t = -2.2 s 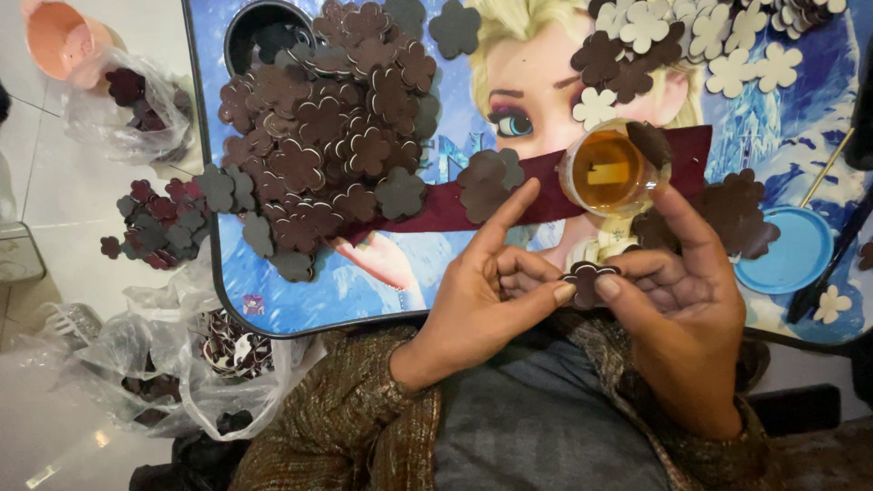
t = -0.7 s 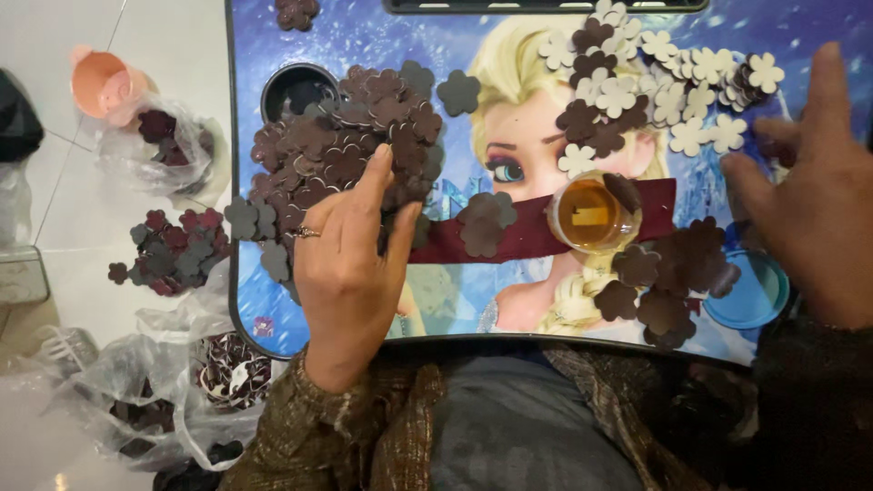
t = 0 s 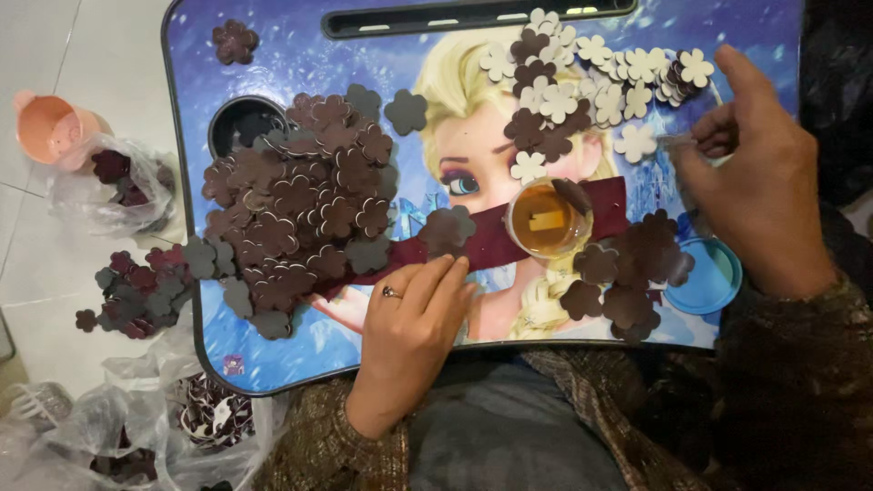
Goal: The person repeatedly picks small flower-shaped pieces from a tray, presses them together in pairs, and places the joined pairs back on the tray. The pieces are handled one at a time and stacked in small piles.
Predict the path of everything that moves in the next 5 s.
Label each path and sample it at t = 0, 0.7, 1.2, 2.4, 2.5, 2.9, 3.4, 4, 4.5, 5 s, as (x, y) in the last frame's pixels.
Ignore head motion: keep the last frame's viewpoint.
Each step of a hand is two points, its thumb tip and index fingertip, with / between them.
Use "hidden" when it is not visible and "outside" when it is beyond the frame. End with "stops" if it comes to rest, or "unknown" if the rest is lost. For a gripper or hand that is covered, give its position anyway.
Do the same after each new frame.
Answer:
white flower piece with brown reverse: (675, 140) (499, 295) (501, 290) (521, 300) (521, 303) (520, 307) (521, 309) (524, 317) (524, 319) (540, 364)
left hand: (469, 292)/(459, 257) (495, 302)/(496, 286) (496, 297)/(500, 277) (500, 305)/(503, 259) (501, 310)/(505, 262) (502, 310)/(502, 256) (502, 312)/(495, 254) (506, 318)/(506, 263) (505, 319)/(505, 263) (528, 351)/(530, 329)
right hand: (674, 146)/(725, 50) (568, 277)/(592, 220) (537, 268)/(556, 222) (559, 343)/(548, 311) (559, 329)/(540, 307) (561, 334)/(532, 310) (596, 318)/(565, 304) (580, 330)/(550, 316) (625, 311)/(643, 301) (562, 371)/(588, 300)

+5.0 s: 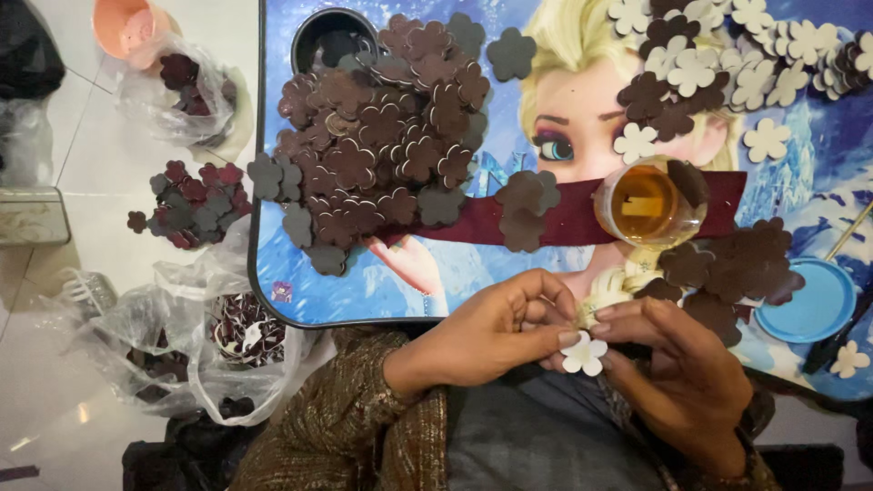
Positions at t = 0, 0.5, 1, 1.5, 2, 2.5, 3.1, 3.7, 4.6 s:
white flower piece with brown reverse: (584, 353) (597, 336) (627, 327) (621, 331) (598, 330) (587, 331) (583, 326) (589, 313) (595, 314)
dark brown flower piece: (522, 230) (527, 233) (578, 306) (582, 318) (575, 325) hidden hidden hidden hidden
left hand: (571, 337)/(576, 315) (524, 239)/(522, 198) (564, 296)/(566, 278) (568, 302)/(583, 284) (572, 296)/(602, 275) (558, 279)/(590, 254) (562, 285)/(579, 238) (575, 316)/(563, 219) (578, 321)/(560, 218)
right hand: (600, 364)/(654, 299) (620, 350)/(679, 279) (659, 332)/(724, 276) (656, 332)/(717, 267) (627, 334)/(678, 259) (612, 337)/(666, 261) (604, 331)/(663, 265) (622, 326)/(682, 252) (613, 329)/(677, 248)

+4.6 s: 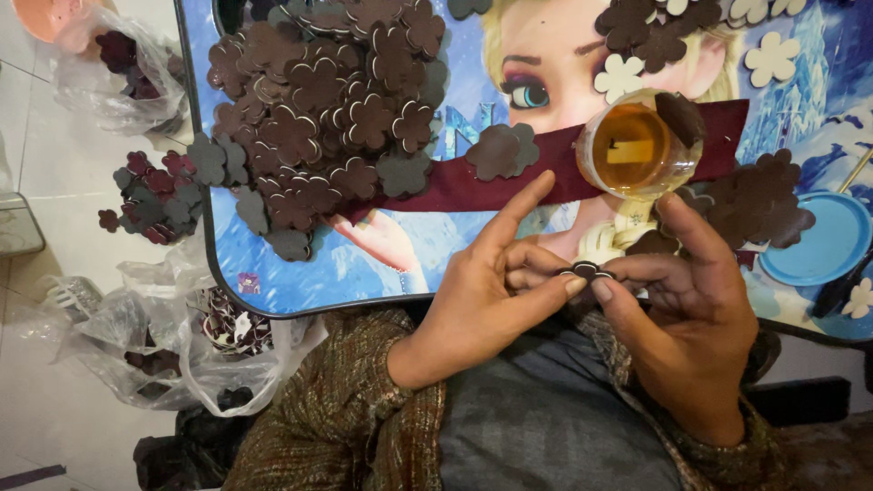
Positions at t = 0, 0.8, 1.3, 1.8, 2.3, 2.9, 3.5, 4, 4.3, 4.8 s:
white flower piece with brown reverse: (587, 276) (595, 280) (593, 280) (590, 277) (594, 290) (584, 270) (597, 267) (589, 278) (560, 243) hidden
left hand: (569, 285)/(543, 176) (570, 297)/(541, 180) (567, 293)/(540, 175) (569, 283)/(531, 169) (568, 296)/(542, 169) (555, 272)/(522, 166) (540, 250)/(524, 169) (577, 287)/(573, 194) (535, 248)/(521, 167) (428, 100)/(417, 21)
right hand: (607, 289)/(671, 196) (617, 281)/(675, 193) (616, 282)/(667, 194) (612, 288)/(673, 194) (617, 290)/(649, 200) (632, 283)/(696, 195) (606, 287)/(669, 190) (595, 298)/(657, 196) (593, 294)/(677, 196) (600, 280)/(676, 201)

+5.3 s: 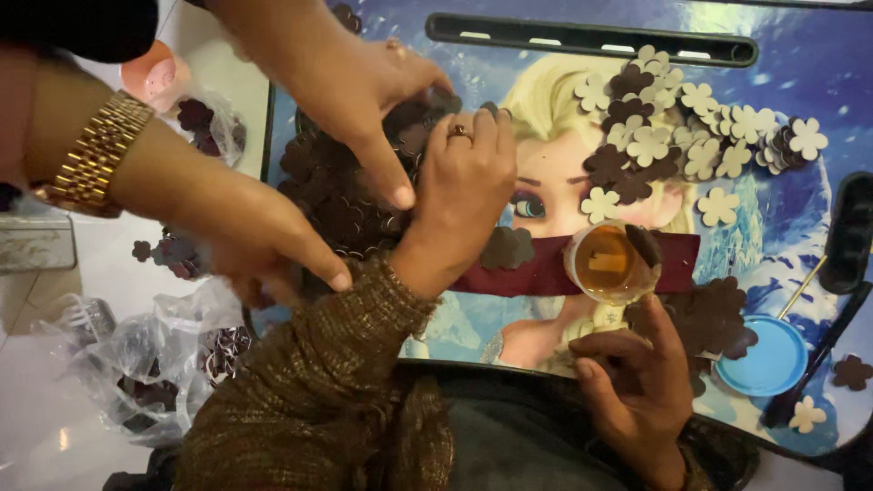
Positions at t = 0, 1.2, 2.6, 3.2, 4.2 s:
left hand: (494, 148)/(494, 115) (568, 231)/(563, 149) (387, 222)/(319, 159) (379, 259)/(339, 202) (352, 183)/(338, 140)
right hand: (586, 363)/(655, 297) (587, 357)/(656, 290) (599, 354)/(670, 291) (598, 354)/(666, 294) (609, 356)/(650, 286)

